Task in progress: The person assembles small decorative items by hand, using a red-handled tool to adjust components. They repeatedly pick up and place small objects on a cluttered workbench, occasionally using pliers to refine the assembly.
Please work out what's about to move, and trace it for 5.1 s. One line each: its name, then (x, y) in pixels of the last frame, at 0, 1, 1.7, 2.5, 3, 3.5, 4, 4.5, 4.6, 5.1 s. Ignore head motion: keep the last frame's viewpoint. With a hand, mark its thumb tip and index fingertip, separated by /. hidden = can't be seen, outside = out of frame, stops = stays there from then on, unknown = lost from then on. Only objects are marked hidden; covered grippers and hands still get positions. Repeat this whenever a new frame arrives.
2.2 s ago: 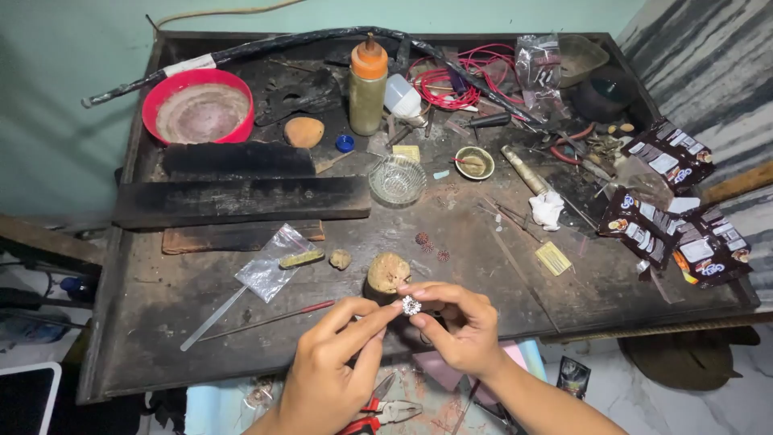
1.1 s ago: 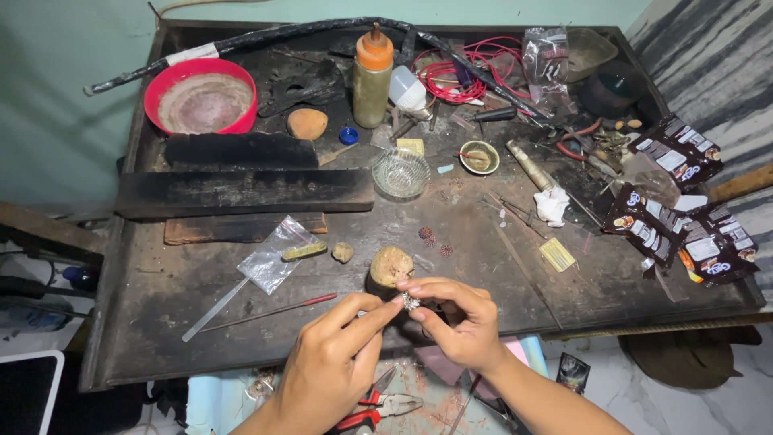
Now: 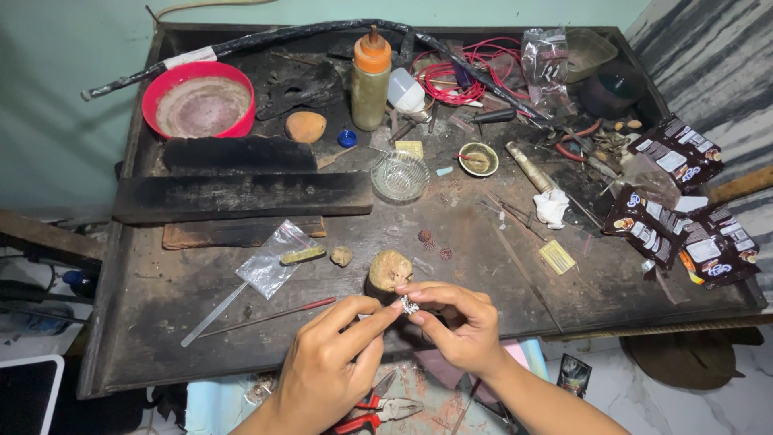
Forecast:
silver flower-shaped ring: (409, 304) (408, 311) (419, 305) (419, 309) (418, 311) (408, 308) (406, 323) (408, 325) stops
left hand: (371, 325)/(400, 306) (352, 338)/(395, 311) (395, 330)/(409, 302) (397, 329)/(413, 309) (392, 327)/(412, 311) (378, 318)/(390, 295) (394, 329)/(394, 311) stops
right hand: (412, 314)/(411, 300) (409, 318)/(411, 307) (418, 317)/(425, 301) (420, 315)/(428, 318) (418, 317)/(424, 318) (407, 320)/(420, 301) (406, 335)/(423, 304) (408, 333)/(425, 307) (406, 334)/(425, 306) (392, 347)/(404, 318)

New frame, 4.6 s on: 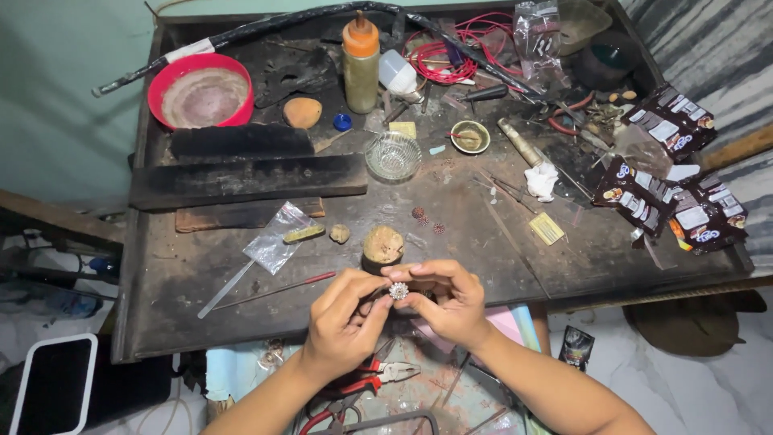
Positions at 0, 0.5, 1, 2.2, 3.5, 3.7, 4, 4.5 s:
left hand: (387, 297)/(386, 281) (390, 295)/(391, 284) (366, 295)/(369, 271) (386, 323)/(384, 316) (387, 325)/(381, 323) stops
right hand: (398, 299)/(414, 272) (384, 310)/(395, 284) (400, 309)/(412, 285) (401, 301)/(412, 283) (402, 310)/(411, 297) stops

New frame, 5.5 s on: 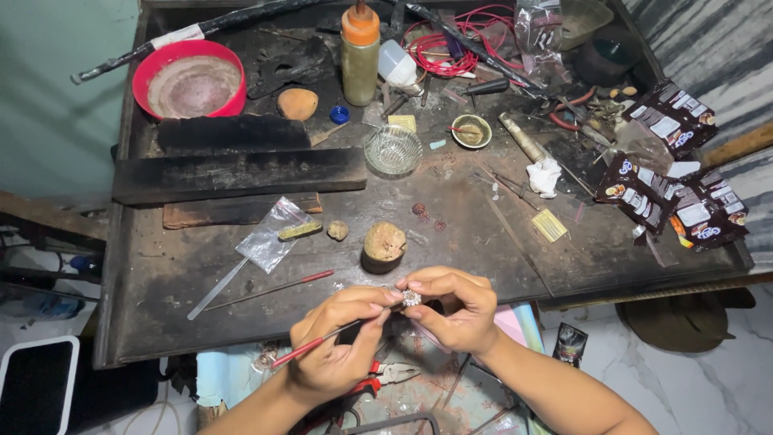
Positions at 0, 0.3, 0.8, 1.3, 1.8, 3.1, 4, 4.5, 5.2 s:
silver flower-shaped ring: (411, 298) (411, 298) (409, 303) (409, 302) (437, 240) (448, 215) stops
silver flower-shaped ring: hidden hidden hidden hidden (419, 279) (419, 279) (419, 279) (411, 281) (423, 242)
thin red-handled pick tool: (326, 337) (330, 354) (330, 371) (324, 360) (301, 330) hidden hidden hidden hidden
left hand: (377, 317)/(380, 312) (383, 320)/(382, 318) (387, 324)/(384, 327) (381, 322)/(378, 325) (326, 267)/(338, 254) (308, 251)/(316, 232) (306, 255)/(327, 238) (306, 257)/(326, 240) (310, 312)/(322, 296)
right hand: (410, 310)/(414, 291) (405, 311)/(413, 290) (404, 315)/(415, 299) (402, 314)/(412, 295) (430, 251)/(438, 232) (434, 271)/(418, 264) (422, 275)/(408, 267) (415, 281)/(405, 272) (425, 248)/(425, 237)

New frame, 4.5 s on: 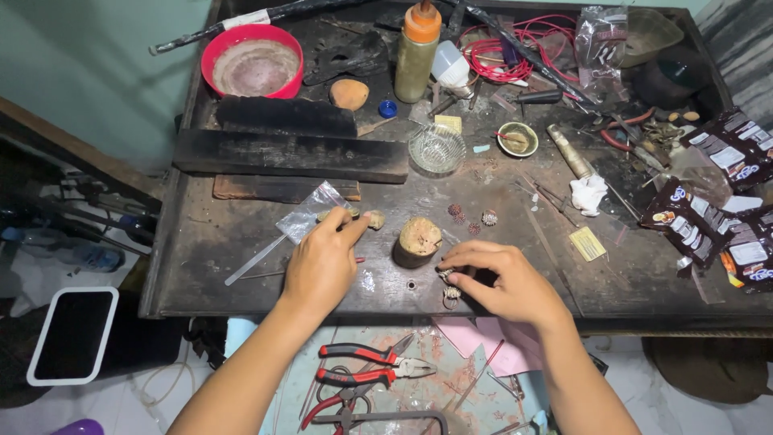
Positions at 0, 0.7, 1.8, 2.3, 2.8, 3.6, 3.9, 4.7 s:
silver flower-shaped ring: (447, 275) (465, 238) (465, 238) (466, 238) (468, 237) (441, 236) (435, 248) (438, 260)
left hand: (346, 239)/(367, 225) (344, 292)/(356, 279) (341, 287)/(353, 274) (335, 289)/(350, 275) (338, 290)/(350, 276) (389, 243)/(407, 223) (374, 253)/(389, 237) (401, 276)/(415, 259)
right hand: (450, 277)/(441, 266) (466, 245)/(467, 234) (461, 246)/(466, 231) (462, 247)/(466, 230) (462, 249)/(470, 229) (433, 244)/(446, 224) (424, 260)/(441, 238) (423, 272)/(442, 250)

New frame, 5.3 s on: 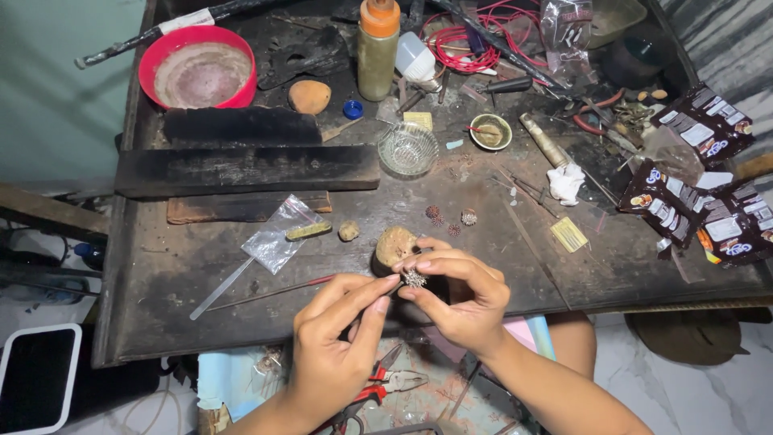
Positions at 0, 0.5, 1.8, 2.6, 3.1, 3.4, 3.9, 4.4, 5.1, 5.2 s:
left hand: (383, 301)/(395, 279) (382, 299)/(397, 282) (384, 302)/(399, 284) (390, 309)/(404, 282) (393, 310)/(407, 285) (392, 310)/(407, 282) (393, 312)/(404, 277) (391, 303)/(403, 272) (398, 307)/(414, 284) (395, 307)/(413, 284)
right hand: (400, 292)/(419, 270) (396, 295)/(420, 274) (398, 297)/(415, 279) (407, 295)/(420, 270) (412, 285)/(416, 259) (425, 278)/(417, 261) (415, 287)/(422, 261) (413, 283)/(422, 267) (429, 282)/(429, 281) (430, 282)/(428, 280)

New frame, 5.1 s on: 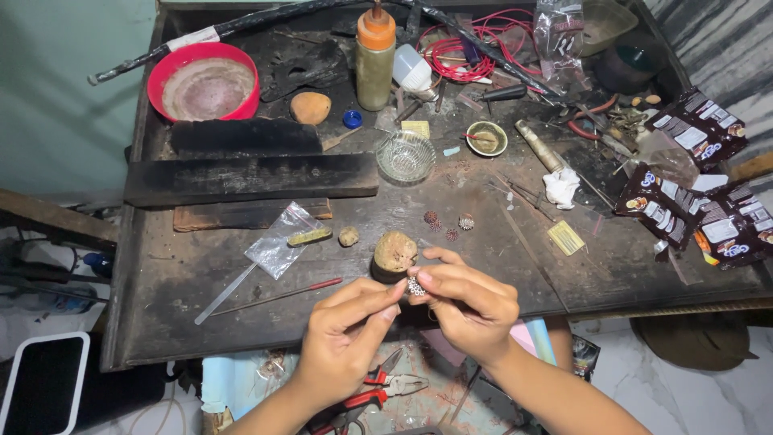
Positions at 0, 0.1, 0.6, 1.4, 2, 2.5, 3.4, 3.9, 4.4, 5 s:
silver flower-shaped ring: (415, 286) (416, 287) (414, 288) (415, 263) (412, 262) (412, 262) (410, 263) (410, 265) (412, 266) (418, 270)
left hand: (394, 309)/(408, 286) (391, 309)/(407, 286) (387, 308)/(406, 287) (330, 255)/(343, 242) (315, 263)/(335, 244) (323, 261)/(339, 244) (324, 325)/(333, 305) (323, 325)/(333, 308) (325, 325)/(335, 309) (382, 280)/(399, 261)
right hand: (423, 285)/(423, 283) (425, 284)/(422, 282) (422, 287)/(421, 282) (408, 270)/(418, 260) (407, 269)/(416, 257) (408, 268)/(416, 257) (406, 270)/(414, 258) (404, 270)/(415, 259) (408, 274)/(417, 262) (412, 282)/(421, 261)

